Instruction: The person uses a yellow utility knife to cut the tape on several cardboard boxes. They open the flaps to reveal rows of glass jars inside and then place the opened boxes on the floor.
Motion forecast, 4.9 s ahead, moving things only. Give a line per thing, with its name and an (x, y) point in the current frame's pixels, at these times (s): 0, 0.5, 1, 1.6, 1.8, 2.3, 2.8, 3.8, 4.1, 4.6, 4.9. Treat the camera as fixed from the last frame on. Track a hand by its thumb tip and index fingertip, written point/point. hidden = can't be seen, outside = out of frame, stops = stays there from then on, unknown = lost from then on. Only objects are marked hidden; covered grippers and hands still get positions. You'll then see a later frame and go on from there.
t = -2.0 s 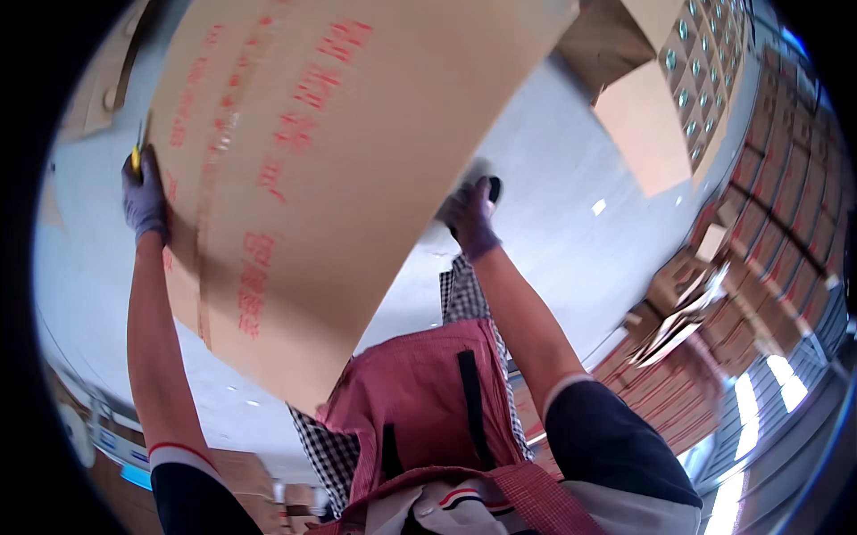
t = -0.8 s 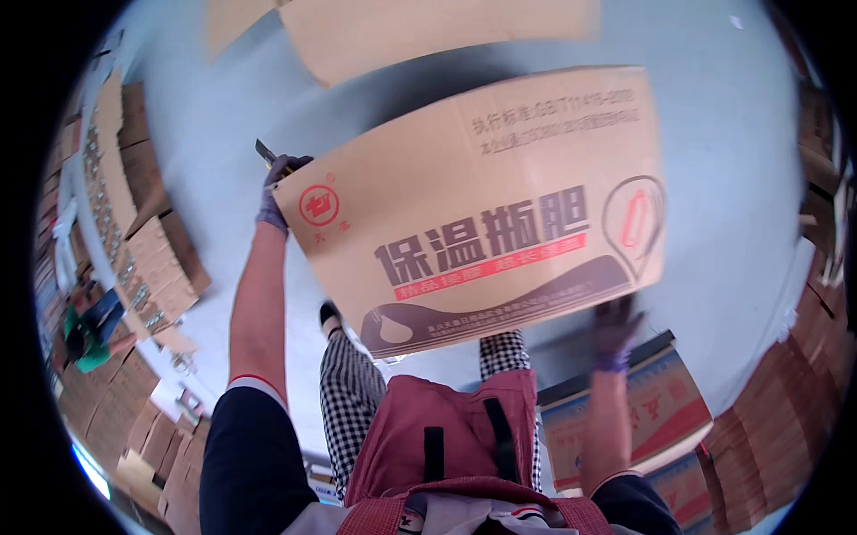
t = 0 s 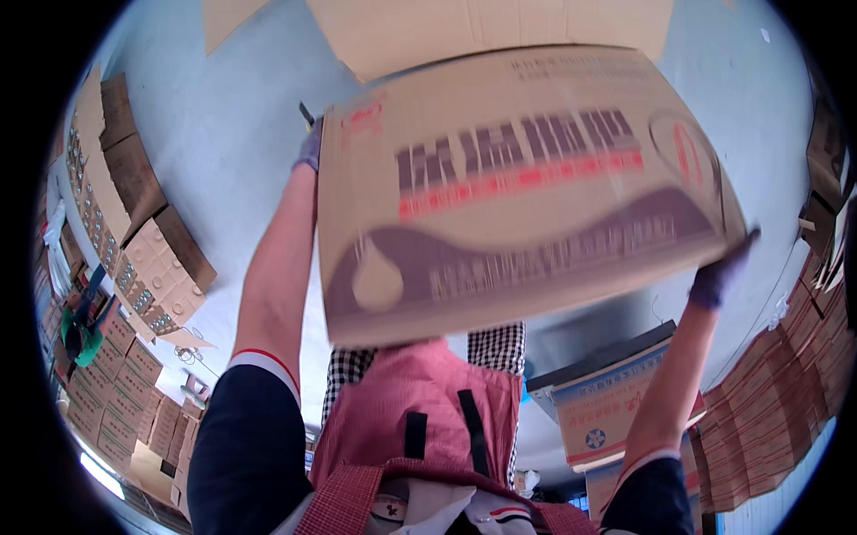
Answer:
cardboard box of glass jars: (516, 194) (480, 98) stops
yellow utility knife: (311, 120) (401, 237) (403, 146) (647, 88) (665, 142) (655, 83) (644, 73) (304, 116) (531, 48) (364, 78) (482, 78)
left hand: (324, 117)/(337, 127) (373, 219)/(398, 198) (367, 274)/(368, 268) (613, 16)/(628, 11) (596, 10)/(599, 13) (609, 8)/(601, 8) (630, 77)/(618, 57) (321, 123)/(318, 119) (605, 70)/(594, 62) (373, 84)/(358, 81) (476, 88)/(461, 79)
right hand: (756, 229)/(737, 211) (401, 264)/(400, 235) (436, 142)/(416, 133) (651, 92)/(651, 102) (670, 140)/(666, 151) (662, 98)/(657, 110) (661, 120)/(655, 98) (652, 83)/(640, 83) (623, 78)/(612, 76) (679, 192)/(673, 177) (554, 82)/(557, 42)

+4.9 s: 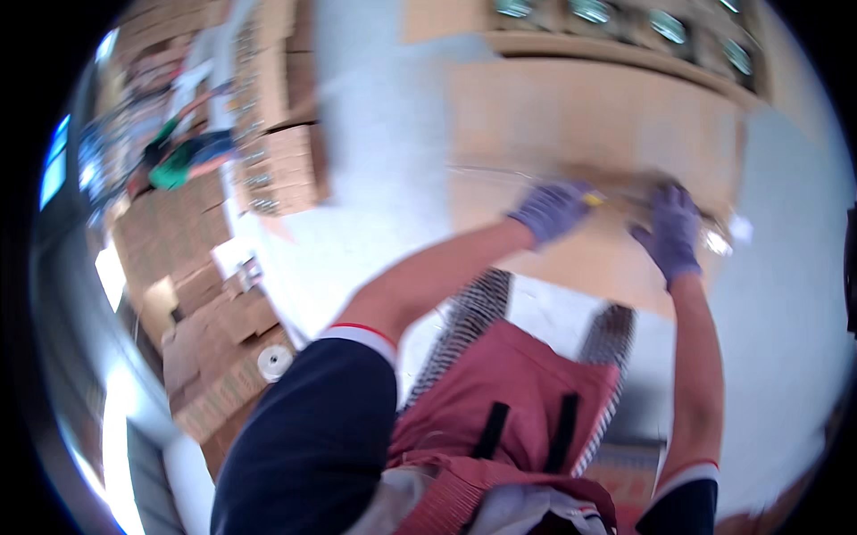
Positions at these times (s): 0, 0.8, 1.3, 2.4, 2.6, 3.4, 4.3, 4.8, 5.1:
cardboard box of glass jars: (592, 185) (581, 195) (583, 175) (602, 265) (595, 256) (648, 186) (645, 152) (642, 176) (638, 147)
yellow utility knife: (589, 199) (542, 165) (571, 5) (540, 77) (575, 46) (555, 136) (376, 117) (503, 168) (389, 234)
left hand: (581, 207)/(575, 192) (527, 191)/(530, 152) (576, 13)/outside (557, 111)/(546, 87) (583, 66)/(574, 44) (544, 142)/(549, 125) (394, 116)/(390, 101) (513, 157)/(508, 155) (395, 201)/(408, 208)
right hand: (638, 223)/(655, 191) (607, 339)/(615, 328) (598, 359)/(633, 354) (572, 354)/(568, 335) (583, 361)/(580, 334) (593, 294)/(592, 282) (743, 274)/(763, 273) (642, 345)/(660, 331) (564, 380)/(582, 366)

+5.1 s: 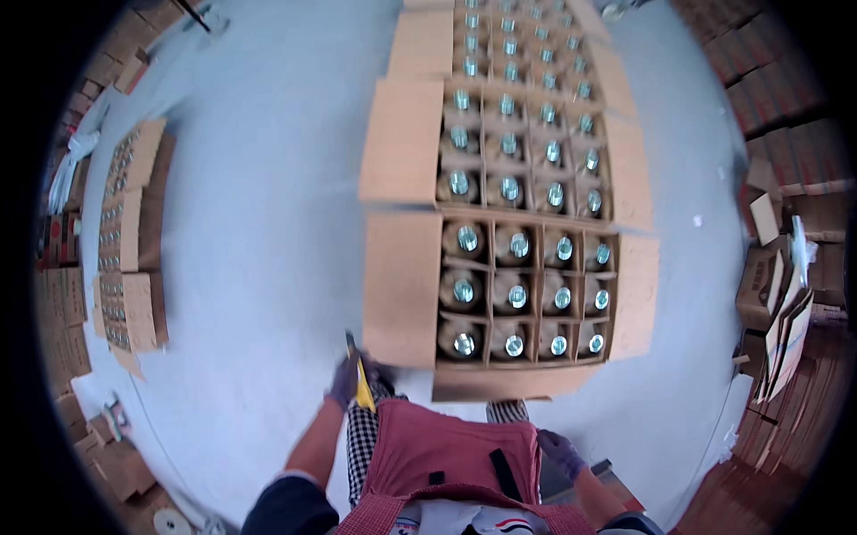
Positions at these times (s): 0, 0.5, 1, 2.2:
yellow utility knife: (360, 379) (496, 407) (386, 110) (241, 424)
left hand: (364, 349)/(373, 355) (297, 312)/(302, 284) unknown
right hand: (536, 439)/(538, 429) (489, 403)/(491, 400) (378, 105)/(387, 117) (226, 416)/(237, 418)

